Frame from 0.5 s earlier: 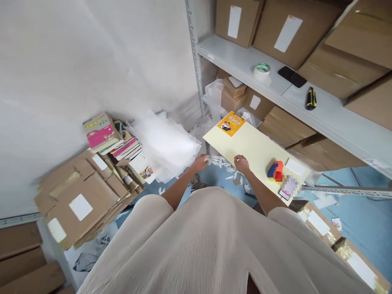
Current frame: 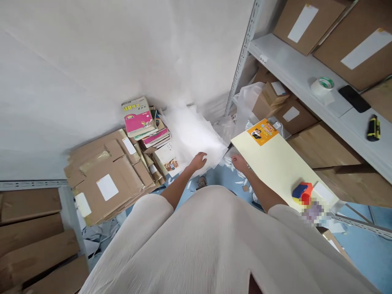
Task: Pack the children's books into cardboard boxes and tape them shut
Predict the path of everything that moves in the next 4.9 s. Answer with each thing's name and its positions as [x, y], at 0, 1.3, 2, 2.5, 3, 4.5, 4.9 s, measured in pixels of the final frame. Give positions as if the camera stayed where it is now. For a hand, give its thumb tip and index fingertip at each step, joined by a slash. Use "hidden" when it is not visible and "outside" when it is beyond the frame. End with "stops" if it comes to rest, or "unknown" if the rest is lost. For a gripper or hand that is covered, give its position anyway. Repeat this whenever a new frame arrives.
white foam wrapping sheet: hidden [206, 144] [203, 145] [201, 146] [202, 143] [261, 160] [257, 155]
left hand: [205, 159]/[207, 155] [197, 155]/[198, 148] [193, 158]/[196, 152] [193, 160]/[197, 153] [194, 157]/[198, 151] [245, 159]/[247, 154] [245, 148]/[245, 142]
right hand: [233, 160]/[230, 159] [223, 151]/[223, 150] [217, 157]/[215, 157] [213, 148]/[215, 145] [216, 145]/[215, 144] [279, 165]/[276, 160] [268, 171]/[267, 166]

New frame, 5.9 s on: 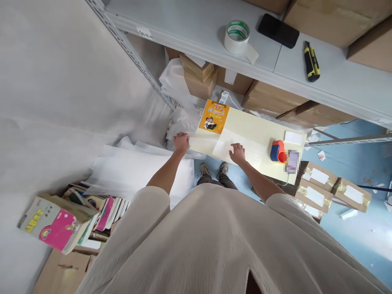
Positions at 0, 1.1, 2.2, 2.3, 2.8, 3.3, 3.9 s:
white foam wrapping sheet: [211, 144] [211, 127] [224, 146] [224, 145] [224, 147] [226, 150] [230, 149]
left hand: [188, 139]/[190, 140] [185, 123]/[189, 122] [211, 147]/[212, 142] [211, 148]/[212, 146] [212, 151]/[213, 149] [210, 150]/[213, 139] [212, 138]/[214, 135]
right hand: [230, 151]/[230, 145] [228, 128]/[224, 125] [237, 147]/[238, 141] [237, 146]/[237, 139] [236, 150]/[234, 148] [240, 154]/[236, 153] [246, 146]/[243, 140]

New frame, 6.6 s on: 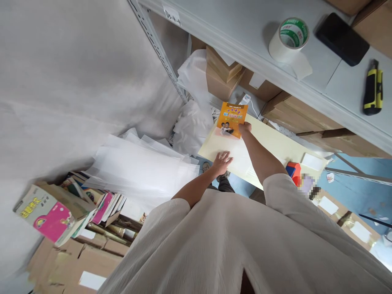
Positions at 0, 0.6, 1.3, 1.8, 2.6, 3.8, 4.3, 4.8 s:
orange children's book: hidden [259, 137] [246, 158] [246, 157] [246, 157] [247, 158] [248, 156] [242, 151]
white foam wrapping sheet: [232, 152] [243, 157] [258, 162] [258, 163] [261, 156] [247, 157] [248, 152] [241, 148]
left hand: [225, 169]/[233, 159] [224, 166]/[231, 157] [223, 164]/[231, 155] [229, 166]/[236, 153] [228, 165]/[236, 152] [232, 163]/[237, 158] unknown

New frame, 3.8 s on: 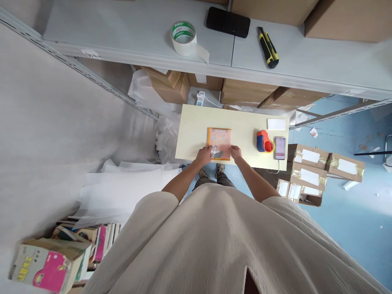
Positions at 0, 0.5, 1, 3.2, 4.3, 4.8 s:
orange children's book: [219, 144] [215, 141] [207, 139] [194, 121] [199, 124] [199, 124]
white foam wrapping sheet: [220, 143] [215, 138] [207, 137] [193, 120] [199, 124] [199, 124]
right hand: [228, 148]/[228, 147] [218, 144]/[222, 145] [211, 138]/[209, 143] [201, 131]/[202, 127] [212, 151]/[213, 149] [218, 160]/[217, 157]

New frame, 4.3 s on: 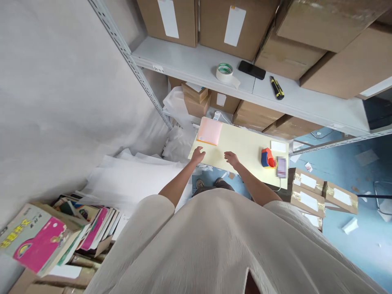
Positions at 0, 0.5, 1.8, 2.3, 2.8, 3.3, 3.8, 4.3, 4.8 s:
folding cardboard box with white labels: [46, 286] [46, 286] [46, 286] outside outside outside outside outside outside
left hand: [204, 153]/[204, 148] [207, 165]/[205, 160] [151, 281]/[149, 273] outside outside outside outside outside outside
right hand: [223, 155]/[223, 154] [228, 163]/[227, 161] [162, 255]/[162, 249] [135, 289]/[135, 282] unknown

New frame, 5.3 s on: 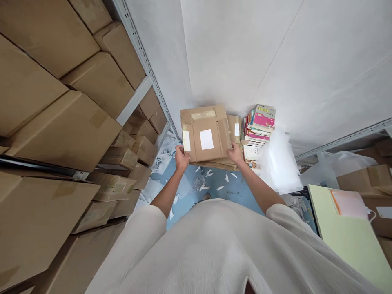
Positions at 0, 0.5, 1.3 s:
folding cardboard box with white labels: [206, 136] [230, 127] [333, 186]
left hand: [187, 153]/[184, 146] [208, 143]/[205, 137] [294, 178]/[296, 171]
right hand: [227, 149]/[227, 146] [253, 145]/[253, 141] [345, 220]/[343, 213]

